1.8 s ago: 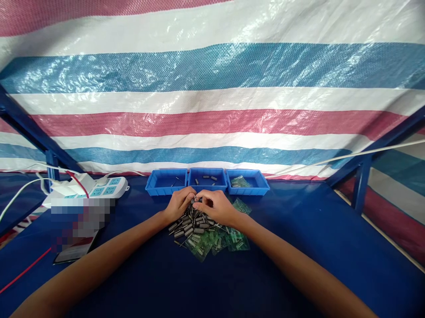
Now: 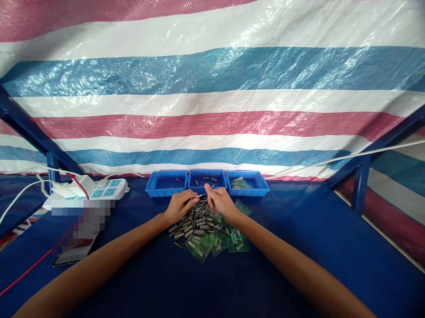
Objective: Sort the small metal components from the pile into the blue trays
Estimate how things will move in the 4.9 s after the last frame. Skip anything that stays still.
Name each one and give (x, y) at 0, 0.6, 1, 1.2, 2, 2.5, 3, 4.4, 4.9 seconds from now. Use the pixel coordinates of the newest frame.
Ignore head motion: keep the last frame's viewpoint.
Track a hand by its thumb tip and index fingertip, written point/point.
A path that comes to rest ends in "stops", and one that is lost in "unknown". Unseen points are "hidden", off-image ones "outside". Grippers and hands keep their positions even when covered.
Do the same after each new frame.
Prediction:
left hand: (197, 200)/(199, 199) (195, 197)/(198, 197) (194, 194)/(198, 192) (194, 195)/(199, 190) (194, 195)/(198, 191) (196, 198)/(200, 196) (195, 198)/(200, 195) (193, 196)/(197, 194) (193, 195)/(197, 194)
right hand: (205, 184)/(213, 206) (200, 190)/(210, 213) (197, 195)/(207, 216) (193, 201)/(207, 221) (195, 199)/(208, 221) (203, 187)/(212, 208) (202, 188)/(209, 210) (205, 198)/(202, 208) (206, 202)/(201, 208)

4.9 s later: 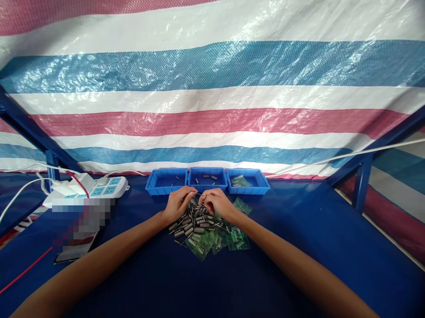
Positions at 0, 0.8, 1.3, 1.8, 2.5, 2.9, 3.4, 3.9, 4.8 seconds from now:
right hand: (206, 200)/(201, 206) (208, 198)/(202, 203) (210, 196)/(203, 199) (206, 208)/(203, 208) (205, 214)/(205, 206) (210, 213)/(201, 211) (201, 216)/(206, 207) (202, 212)/(205, 205) (211, 193)/(214, 191)

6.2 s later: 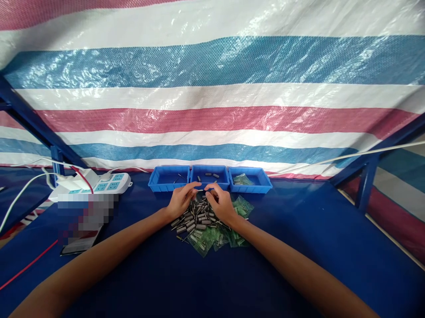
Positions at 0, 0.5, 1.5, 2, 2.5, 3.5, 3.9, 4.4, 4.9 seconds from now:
thin metal pin: (201, 190) (201, 193) (201, 194) (200, 199) (202, 198) (206, 187) (208, 183) stops
right hand: (208, 192)/(205, 192) (204, 195)/(201, 196) (204, 196)/(201, 199) (200, 202)/(203, 211) (203, 200)/(207, 210) (211, 191)/(206, 196) (214, 188)/(208, 192) (212, 189)/(207, 192) (211, 189)/(206, 189)

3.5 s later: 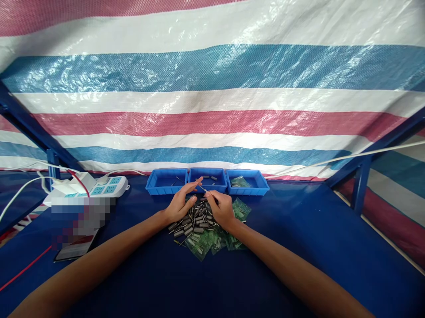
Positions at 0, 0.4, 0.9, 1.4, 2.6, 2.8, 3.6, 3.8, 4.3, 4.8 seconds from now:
left hand: (196, 199)/(199, 182) (194, 197)/(198, 183) (193, 197)/(196, 184) (191, 197)/(194, 186) (194, 193)/(197, 191) (195, 192)/(197, 191) (196, 195)/(200, 194) stops

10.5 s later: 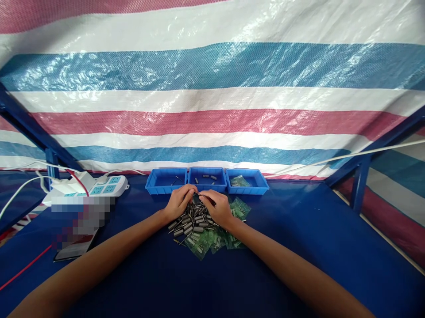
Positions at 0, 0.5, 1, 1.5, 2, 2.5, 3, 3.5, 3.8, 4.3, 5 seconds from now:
right hand: (202, 197)/(197, 195) (202, 197)/(198, 195) (202, 197)/(199, 194) (202, 196)/(200, 196) (202, 195)/(200, 196) (202, 196)/(199, 196) (200, 197)/(202, 204) (202, 196)/(201, 197) (201, 197)/(199, 199) stops

